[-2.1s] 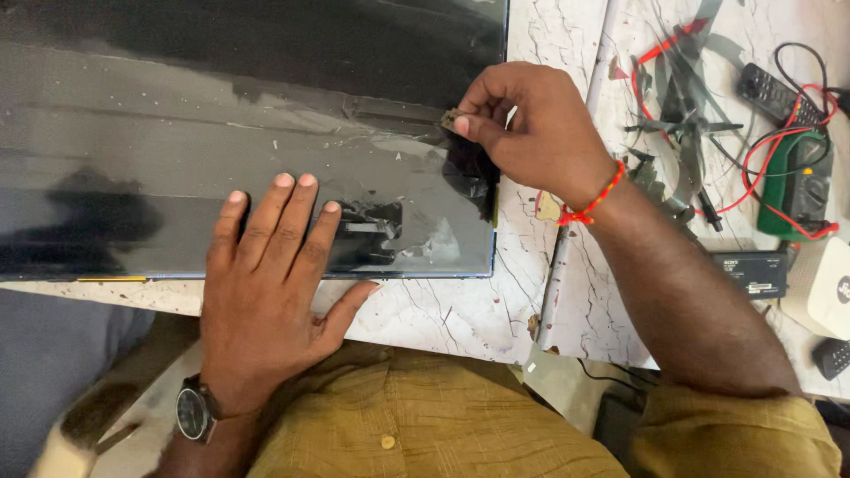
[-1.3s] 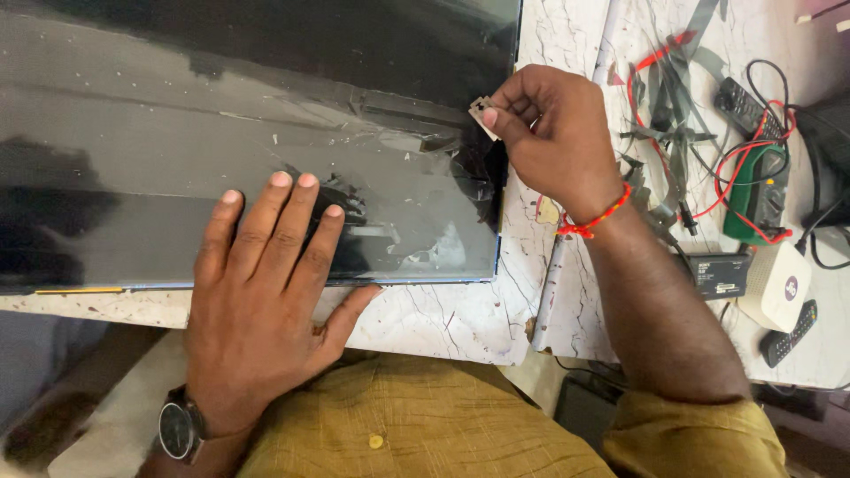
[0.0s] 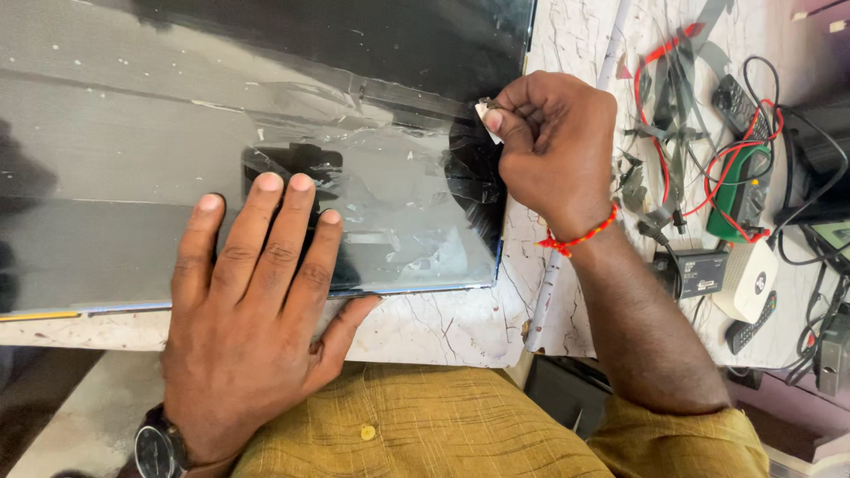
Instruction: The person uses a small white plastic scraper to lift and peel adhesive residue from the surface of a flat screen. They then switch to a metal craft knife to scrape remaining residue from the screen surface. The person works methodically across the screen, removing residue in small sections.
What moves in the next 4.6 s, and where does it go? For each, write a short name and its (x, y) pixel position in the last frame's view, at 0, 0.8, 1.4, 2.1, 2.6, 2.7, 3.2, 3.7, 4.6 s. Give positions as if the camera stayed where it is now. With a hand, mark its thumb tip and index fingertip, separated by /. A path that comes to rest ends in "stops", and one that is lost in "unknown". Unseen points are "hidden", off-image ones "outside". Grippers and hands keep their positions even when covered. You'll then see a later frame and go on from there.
metal razor blade: (487, 118) (497, 114) (490, 115) (495, 119) (487, 118) (487, 119) (488, 121) (482, 118) (459, 97)
left hand: (375, 306)/(330, 223) (373, 300)/(333, 219) (370, 302)/(328, 219) (371, 302)/(329, 219) (371, 304)/(328, 220) (373, 301)/(330, 221) (376, 306)/(331, 224) (377, 303)/(330, 225) (362, 286)/(321, 207)
right hand: (501, 112)/(499, 120) (504, 111)/(505, 107) (498, 110)/(499, 115) (500, 114)/(500, 112) (503, 113)/(502, 121) (502, 113)/(498, 120) (495, 113)/(497, 120) (492, 110)/(496, 118) (460, 82)/(470, 87)

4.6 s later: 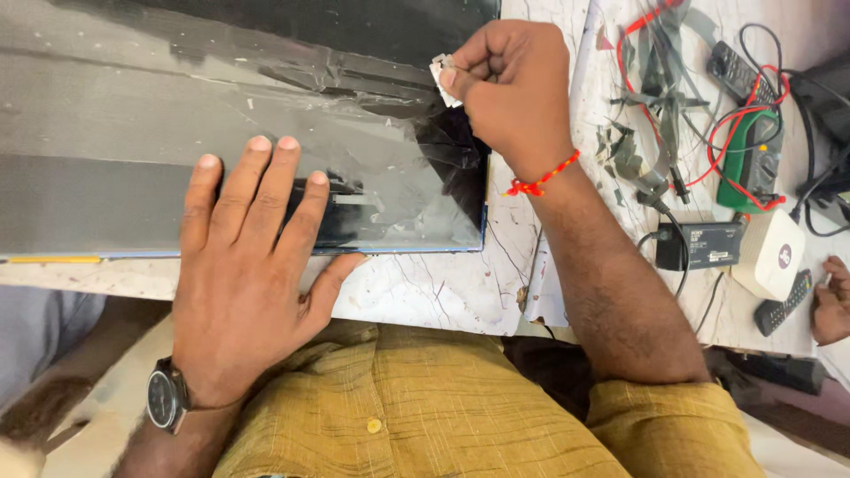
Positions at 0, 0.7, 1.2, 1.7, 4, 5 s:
metal razor blade: (445, 80) (454, 69) (416, 40) (456, 49) hidden (562, 22)
left hand: (357, 256)/(316, 182) (388, 191)/(363, 126) (411, 94)/(418, 78) (411, 75)/(407, 74) (625, 145)/(638, 143) (422, 145)/(425, 78)
right hand: (445, 66)/(454, 69) (456, 62)/(464, 67) (421, 48)/(427, 52) (458, 43)/(466, 51) unknown

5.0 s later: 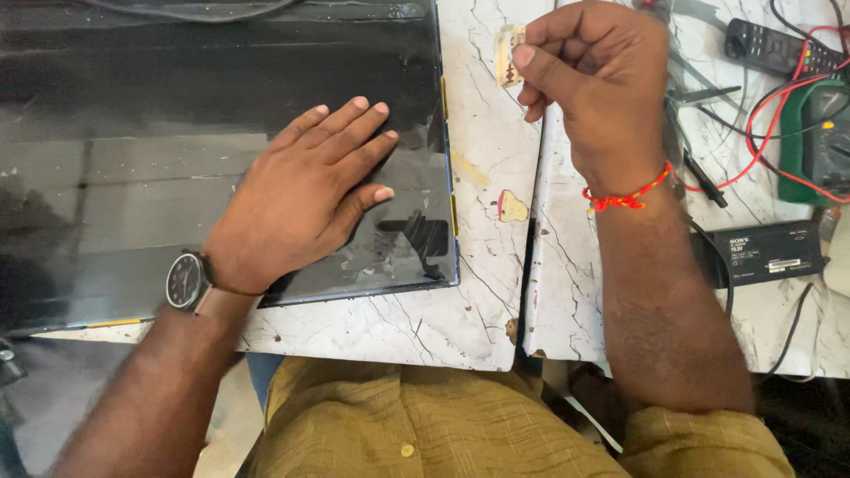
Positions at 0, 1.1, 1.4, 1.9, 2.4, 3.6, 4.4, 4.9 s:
metal razor blade: (510, 56) (472, 79) (470, 78) (467, 82) (465, 81) (432, 145) (425, 150) (420, 153)
left hand: (391, 193)/(392, 134) (384, 146)/(386, 135) (383, 135)/(386, 120) (398, 140)/(391, 129) (389, 135)/(386, 124) (303, 267)/(288, 239) (329, 296)/(304, 266) (329, 293)/(305, 267)
right hand: (524, 54)/(528, 47) (480, 73)/(489, 68) (478, 72)/(489, 69) (477, 73)/(486, 68) (476, 75)/(485, 67) (441, 142)/(437, 136) (427, 151)/(419, 140) (427, 147)/(430, 146)

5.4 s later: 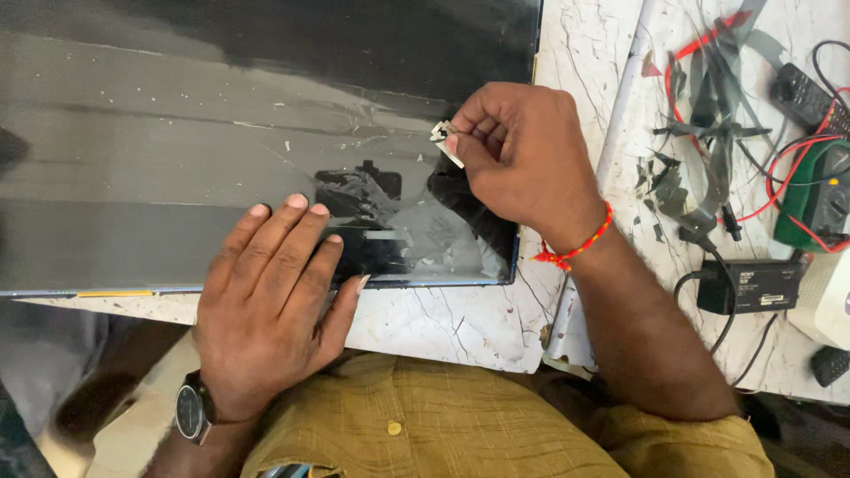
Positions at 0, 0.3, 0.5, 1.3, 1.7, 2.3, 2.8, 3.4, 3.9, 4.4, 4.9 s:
metal razor blade: (446, 142) (423, 156) (401, 178) (409, 211) (430, 182) (432, 196) (446, 176) (544, 127) (630, 84) (485, 143) (479, 150)
left hand: (361, 276)/(335, 244) (358, 274)/(334, 243) (353, 272)/(332, 240) (413, 226)/(389, 206) (384, 214)/(366, 218) (417, 200)/(413, 197) (413, 198)/(412, 193) (689, 199)/(690, 189) (460, 177)/(425, 176) (343, 276)/(300, 219) (353, 285)/(307, 232)
right hand: (457, 137)/(460, 137) (431, 154)/(434, 153) (411, 173)/(415, 170) (417, 210)/(422, 208) (439, 186)/(447, 179) (438, 198)/(446, 192) (456, 170)/(468, 167) outside (634, 90)/(659, 86) (489, 147)/(484, 129) (483, 150)/(477, 145)

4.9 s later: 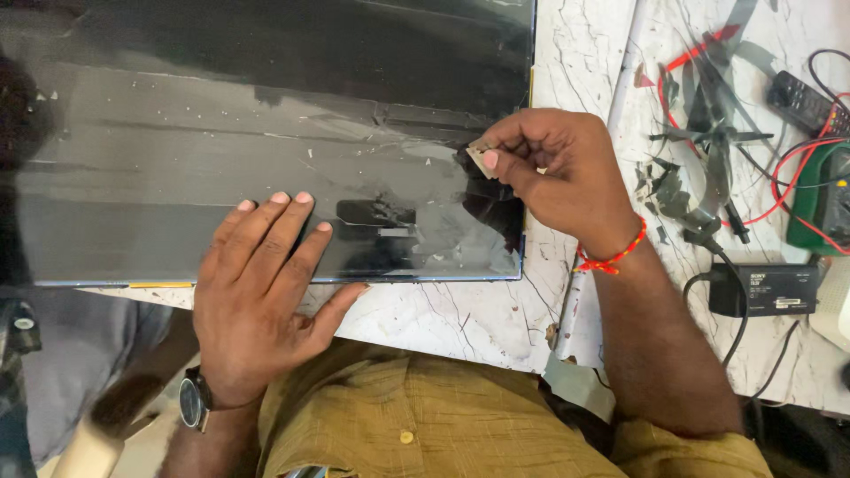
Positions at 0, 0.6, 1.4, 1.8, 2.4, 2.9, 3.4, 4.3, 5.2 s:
metal razor blade: (482, 159) (469, 148) (498, 104) (496, 110) (488, 112) (488, 109) (483, 116) (481, 107) (475, 115)
right hand: (487, 159)/(481, 154) (477, 146)/(472, 141) (504, 99)/(500, 95) (504, 106)/(499, 98) (502, 109)/(500, 102) (495, 110)/(501, 102) (503, 113)/(500, 108) (496, 105)/(494, 97) (495, 110)/(495, 109)

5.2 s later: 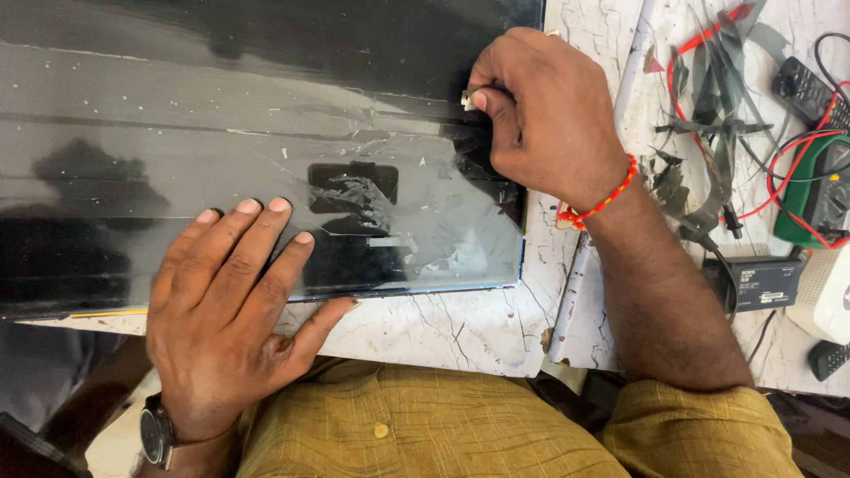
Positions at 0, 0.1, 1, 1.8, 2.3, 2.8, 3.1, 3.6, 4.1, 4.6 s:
metal razor blade: (470, 100) (470, 100) (473, 106) (476, 109) (484, 112) (479, 115) stops
right hand: (492, 95)/(492, 94) (493, 98)/(493, 96) (493, 96)/(491, 106) (493, 106)/(493, 111) (499, 109)/(497, 113) (485, 101)/(487, 110) stops

